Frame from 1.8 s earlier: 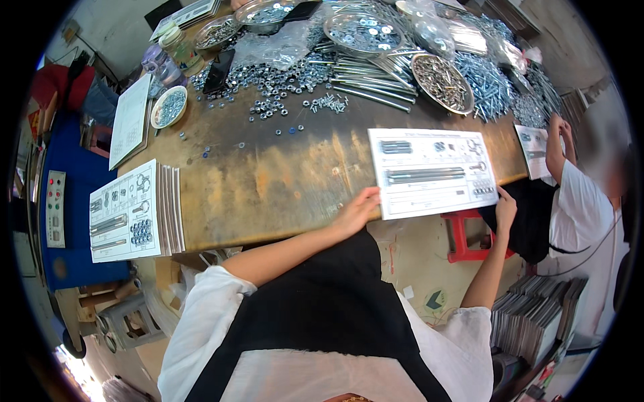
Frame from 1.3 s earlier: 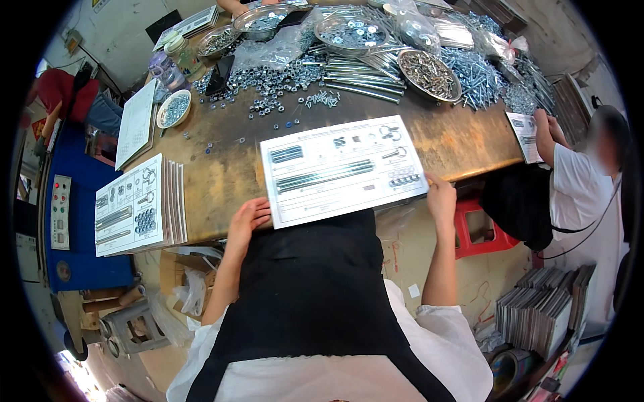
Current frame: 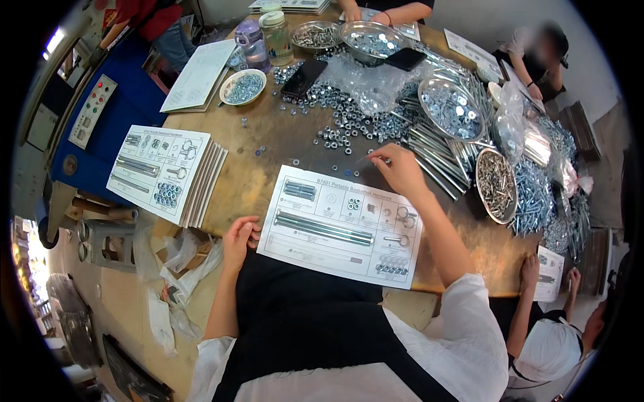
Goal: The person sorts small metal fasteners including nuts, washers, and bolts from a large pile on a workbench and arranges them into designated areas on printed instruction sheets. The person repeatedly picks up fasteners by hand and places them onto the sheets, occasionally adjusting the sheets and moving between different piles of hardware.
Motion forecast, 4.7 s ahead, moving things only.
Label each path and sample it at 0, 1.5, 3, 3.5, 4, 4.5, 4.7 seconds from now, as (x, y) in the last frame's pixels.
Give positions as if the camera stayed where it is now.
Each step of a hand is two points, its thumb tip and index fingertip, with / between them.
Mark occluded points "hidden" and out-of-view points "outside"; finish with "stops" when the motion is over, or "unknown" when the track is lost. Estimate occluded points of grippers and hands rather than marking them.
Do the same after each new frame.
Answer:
long thin steel bolt: (376, 159) (328, 251) (316, 251) stops
few steel hex nuts: hidden hidden hidden hidden (368, 157) (367, 168) (384, 171)
left hand: (248, 223)/(255, 218) (302, 246)/(314, 242) (330, 151)/(329, 142) (329, 164)/(328, 155) (324, 142)/(323, 136) (324, 167)/(327, 159) (335, 172)/(338, 164)
right hand: (376, 161)/(372, 156) (379, 265)/(376, 257) (349, 158)/(353, 154) (347, 150)/(350, 140) (367, 155)/(371, 153) (366, 174)/(365, 165) (381, 179)/(384, 170)

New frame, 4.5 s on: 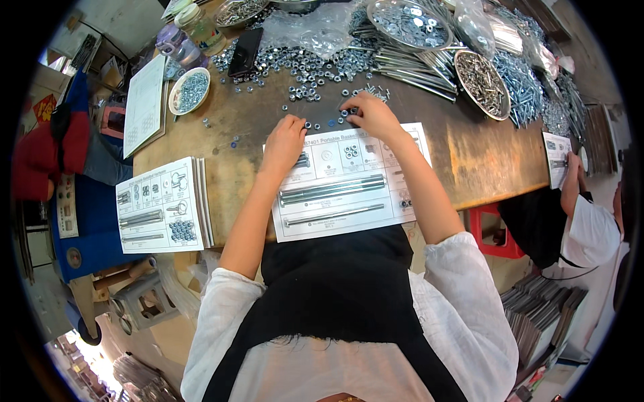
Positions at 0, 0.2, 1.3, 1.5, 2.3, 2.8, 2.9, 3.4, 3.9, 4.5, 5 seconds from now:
few steel hex nuts: (349, 112) (368, 108) (418, 195) stops
small handful of steel nuts: hidden (334, 121) (334, 121) (340, 120) (350, 140) (463, 96) hidden hidden hidden hidden hidden
few steel lock nuts: hidden hidden hidden hidden hidden hidden hidden hidden hidden (328, 117) (342, 107)
left hand: (306, 129)/(305, 120) (318, 129)/(318, 120) (320, 125)/(317, 120) (301, 119)/(297, 113) (245, 134)/(240, 134) (316, 130)/(318, 120) (319, 134)/(323, 129) (293, 102)/(296, 96) (299, 106)/(295, 99) (307, 120)/(296, 122) (309, 113)/(301, 101)
right hand: (350, 118)/(345, 109) (368, 117)/(367, 107) (406, 160)/(401, 151) (345, 124)/(344, 114) (350, 125)/(350, 127) (476, 92)/(471, 82) (540, 98)/(525, 82) (351, 108)/(344, 102) (314, 107)/(317, 99) (326, 120)/(332, 113) (343, 112)/(340, 104)

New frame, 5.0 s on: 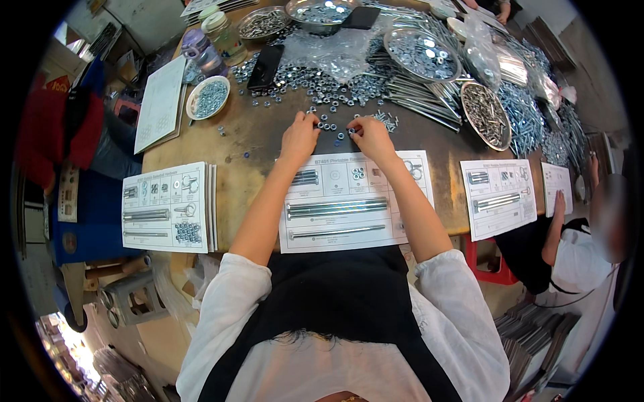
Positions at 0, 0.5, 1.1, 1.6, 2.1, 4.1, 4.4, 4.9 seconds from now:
few steel lock nuts: (352, 131) (346, 133) (453, 187) (465, 200) (470, 204) (437, 206) stops
pinch of small silver screws: hidden hidden hidden hidden hidden (399, 130) (399, 152) (379, 167)
left hand: (321, 133)/(314, 121) (327, 134)/(327, 125) (317, 137)/(315, 130) (324, 142)/(323, 130) (325, 141)/(327, 133) (354, 126)/(353, 121) (366, 143)/(367, 139) (366, 172)/(370, 167)
right hand: (353, 135)/(351, 127) (343, 137)/(344, 130) (431, 185)/(432, 177) (437, 196)/(438, 187) (434, 201)/(435, 193) (393, 133)/(396, 128) (394, 155)/(396, 147) (379, 171)/(380, 165)

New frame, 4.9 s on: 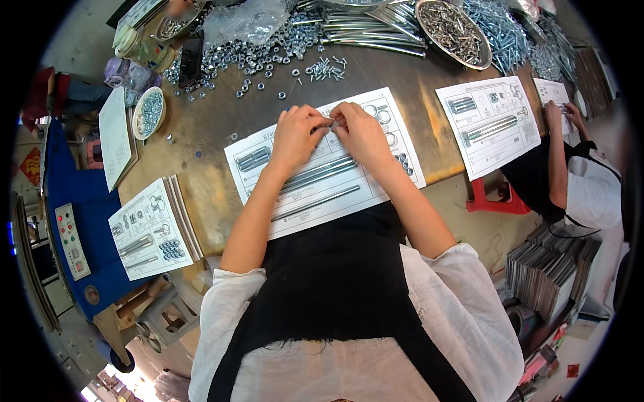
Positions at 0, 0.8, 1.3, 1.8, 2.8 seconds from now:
small silver screw: hidden (336, 60) (334, 127) stops
left hand: (325, 130)/(328, 123) (329, 135)/(324, 131) (324, 134)/(321, 127) (258, 163)/(257, 160) (244, 177)/(243, 173)
right hand: (339, 124)/(337, 117) (335, 79)/(334, 75) (343, 131)/(343, 129) (340, 89)/(341, 84) outside

